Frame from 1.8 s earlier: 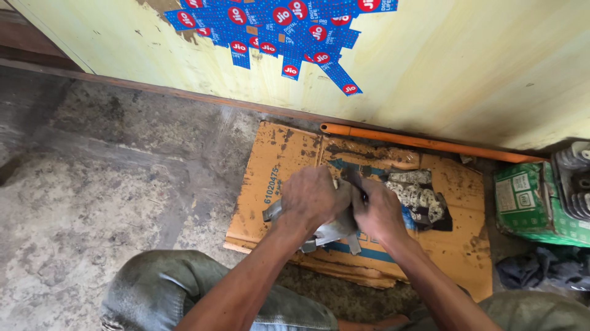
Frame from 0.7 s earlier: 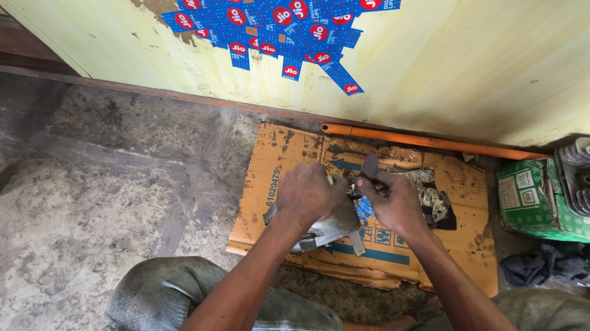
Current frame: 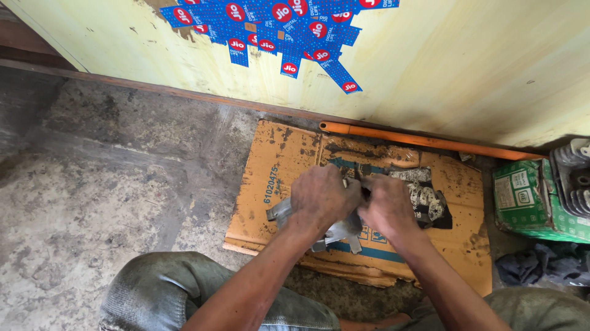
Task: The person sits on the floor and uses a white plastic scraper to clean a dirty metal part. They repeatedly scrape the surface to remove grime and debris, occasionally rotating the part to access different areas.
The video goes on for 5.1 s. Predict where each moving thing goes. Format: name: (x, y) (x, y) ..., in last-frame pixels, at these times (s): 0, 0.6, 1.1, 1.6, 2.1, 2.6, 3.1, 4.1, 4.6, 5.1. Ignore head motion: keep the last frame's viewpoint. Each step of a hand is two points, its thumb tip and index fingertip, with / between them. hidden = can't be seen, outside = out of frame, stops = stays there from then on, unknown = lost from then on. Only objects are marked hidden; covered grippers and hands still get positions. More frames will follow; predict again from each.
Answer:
grey metal engine cover: (328, 219) (326, 218) (326, 218) (325, 218) (328, 216) (323, 216) (325, 216) (323, 216) (311, 208) (305, 214)
dark folded sandpaper piece: (365, 188) (369, 179) (367, 176) (371, 180) (373, 179) (368, 179) (368, 176) (369, 183) (384, 173) (384, 177)
left hand: (355, 186)/(336, 201) (350, 182)/(327, 195) (352, 182)/(329, 198) (353, 181)/(329, 194) (352, 181)/(330, 192) (347, 177)/(326, 192) (347, 178)/(327, 195) (346, 179)/(325, 195) (314, 161)/(301, 177) (296, 168)/(293, 176)
right hand: (364, 198)/(362, 182) (357, 189)/(362, 186) (358, 186)/(359, 180) (356, 186)/(359, 189) (359, 187)/(361, 188) (355, 185)/(358, 189) (355, 182)/(357, 183) (356, 186)/(357, 189) (364, 175)/(366, 177) (368, 187)/(381, 175)

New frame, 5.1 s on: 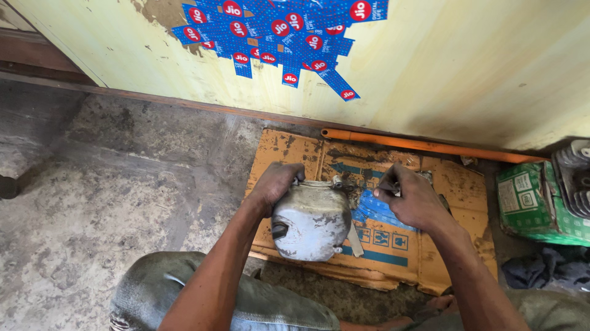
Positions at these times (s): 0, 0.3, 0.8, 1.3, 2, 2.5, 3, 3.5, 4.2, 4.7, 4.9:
grey metal engine cover: (311, 219) (314, 219) (330, 227) (330, 226) (330, 225) (272, 205) (278, 201) stops
dark folded sandpaper piece: (389, 183) (388, 184) (362, 193) (367, 193) (364, 195) (363, 211) (320, 219) (317, 210) (317, 214) (318, 222) (316, 211)
left hand: (303, 174)/(300, 182) (303, 174)/(301, 184) (322, 177)/(308, 187) (322, 184)/(316, 197) (324, 185)/(315, 191) (299, 173)/(285, 165) (292, 235)/(283, 157) (292, 236)/(285, 160) (288, 239)/(289, 163) stops
right hand: (374, 193)/(387, 181) (382, 182)/(381, 169) (356, 194)/(350, 191) (361, 187)/(358, 189) (363, 189)/(361, 190) (361, 202)/(358, 194) (319, 205)/(320, 203) (320, 207)/(320, 201) (317, 203)/(319, 201) (319, 212)/(321, 206) (319, 208)/(322, 205)

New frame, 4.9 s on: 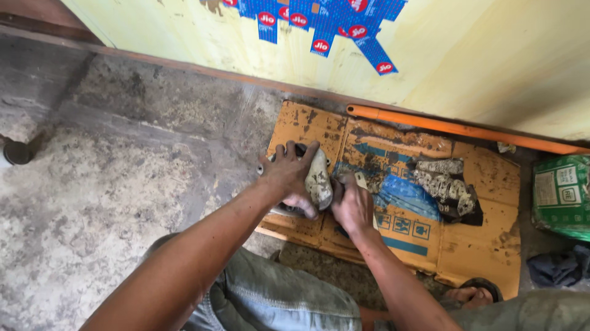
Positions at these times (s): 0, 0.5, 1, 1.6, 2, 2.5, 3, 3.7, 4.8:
dark folded sandpaper piece: (336, 191) (337, 196) (335, 203) (340, 203) (336, 190) (337, 191) (338, 203) (336, 186) (365, 195)
right hand: (340, 188)/(342, 185) (340, 193)/(342, 189) (338, 194)/(340, 189) (338, 190)/(342, 190) (340, 190)/(342, 186) (337, 186)/(340, 185) (340, 190)/(341, 189) (337, 184)/(337, 179) (361, 196)/(356, 190)

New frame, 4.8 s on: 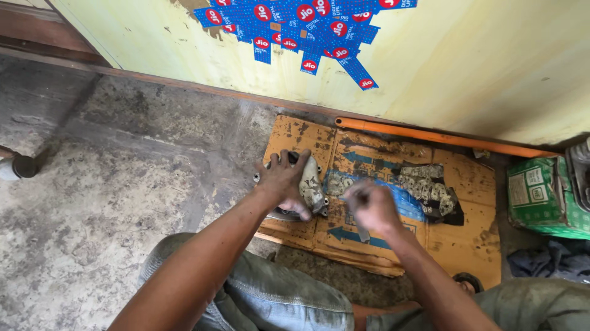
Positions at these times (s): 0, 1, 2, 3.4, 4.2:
grey metal engine cover: (296, 186) (294, 187) (296, 187) (296, 189) (319, 174)
dark folded sandpaper piece: (356, 200) (329, 213) (334, 210) (333, 205) (393, 205)
left hand: (307, 223)/(307, 148) (303, 224)/(304, 148) (306, 222)/(307, 148) (307, 226)/(309, 151) (318, 220)/(319, 135)
right hand: (353, 201)/(348, 195) (331, 202)/(331, 198) (328, 200)/(332, 198) (332, 197)/(332, 194) (386, 195)/(384, 182)

